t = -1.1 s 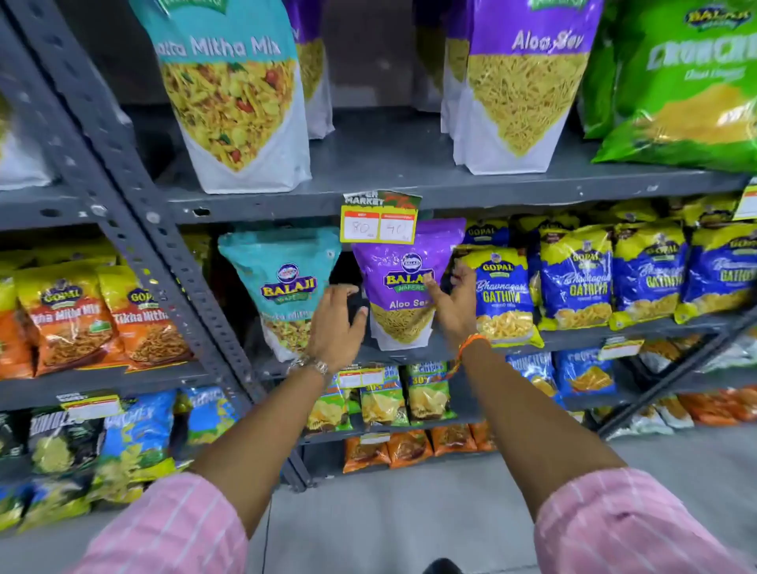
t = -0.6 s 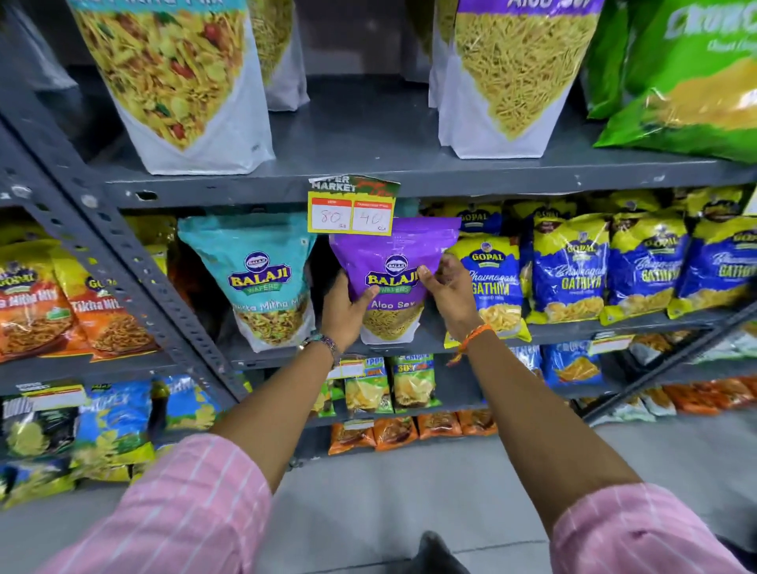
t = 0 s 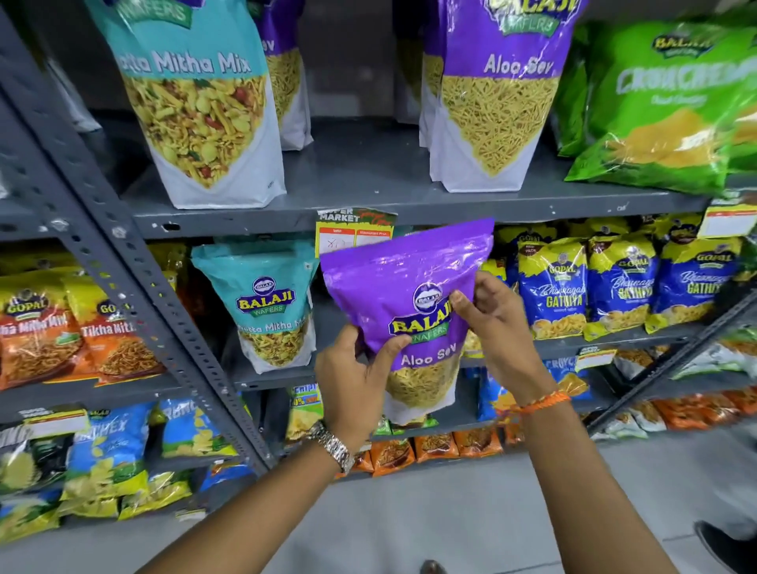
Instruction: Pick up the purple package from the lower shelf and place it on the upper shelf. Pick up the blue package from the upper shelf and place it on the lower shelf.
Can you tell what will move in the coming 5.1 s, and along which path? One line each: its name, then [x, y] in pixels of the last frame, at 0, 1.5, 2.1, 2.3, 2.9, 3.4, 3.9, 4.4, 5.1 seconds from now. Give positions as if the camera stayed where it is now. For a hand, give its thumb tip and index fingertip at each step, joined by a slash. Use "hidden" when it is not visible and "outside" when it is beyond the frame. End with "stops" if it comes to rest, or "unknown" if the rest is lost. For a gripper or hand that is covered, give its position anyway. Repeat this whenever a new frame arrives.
purple Aloo Sev package: [414, 322] [362, 52] [356, 42] stops
blue Khatta Mitha Mix package: [195, 83] [195, 83] [206, 57] [205, 59] [174, 58] [128, 112] [341, 361] [385, 327] [380, 297]
left hand: [406, 334]/[381, 336] [245, 34]/outside [178, 86]/[132, 76] [175, 100]/[132, 86] [138, 109]/[62, 99] [118, 188]/[24, 181] [321, 406]/[287, 377] [374, 355]/[347, 336] [369, 326]/[343, 309]
right hand: [450, 293]/[448, 282] outside [210, 96]/[255, 73] [212, 93]/[243, 64] [218, 119]/[226, 77] [208, 174]/[206, 116] [356, 406]/[370, 362] [401, 359]/[407, 334] [396, 323]/[406, 300]

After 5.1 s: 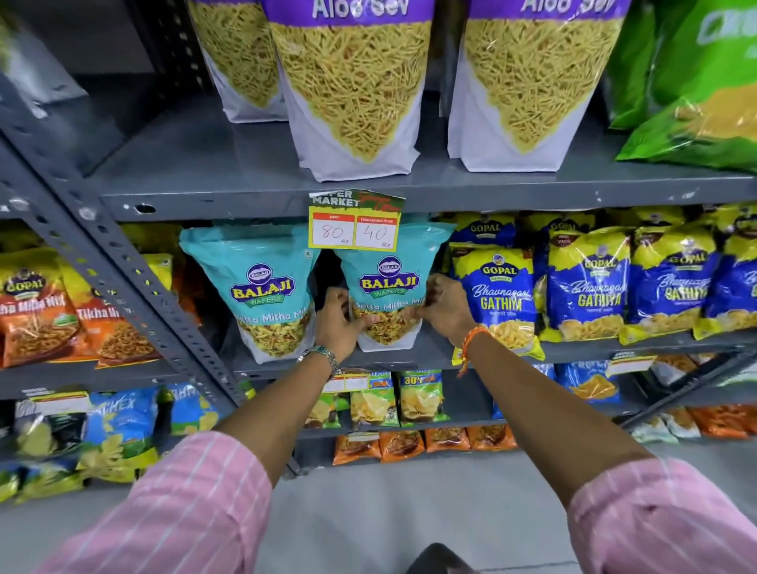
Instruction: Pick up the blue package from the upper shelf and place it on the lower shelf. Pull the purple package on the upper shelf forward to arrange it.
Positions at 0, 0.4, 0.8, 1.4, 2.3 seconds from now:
purple Aloo Sev package: [352, 41] [352, 41] [352, 41] [347, 10] [229, 11]
left hand: [375, 319]/[347, 299] [347, 320]/[341, 302] [279, 146]/[239, 112] [324, 93]/[281, 45] [198, 97]/[145, 31]
right hand: [405, 317]/[417, 292] [419, 290]/[456, 273] [417, 100]/[453, 84] [351, 79]/[387, 42] [220, 86]/[283, 59]

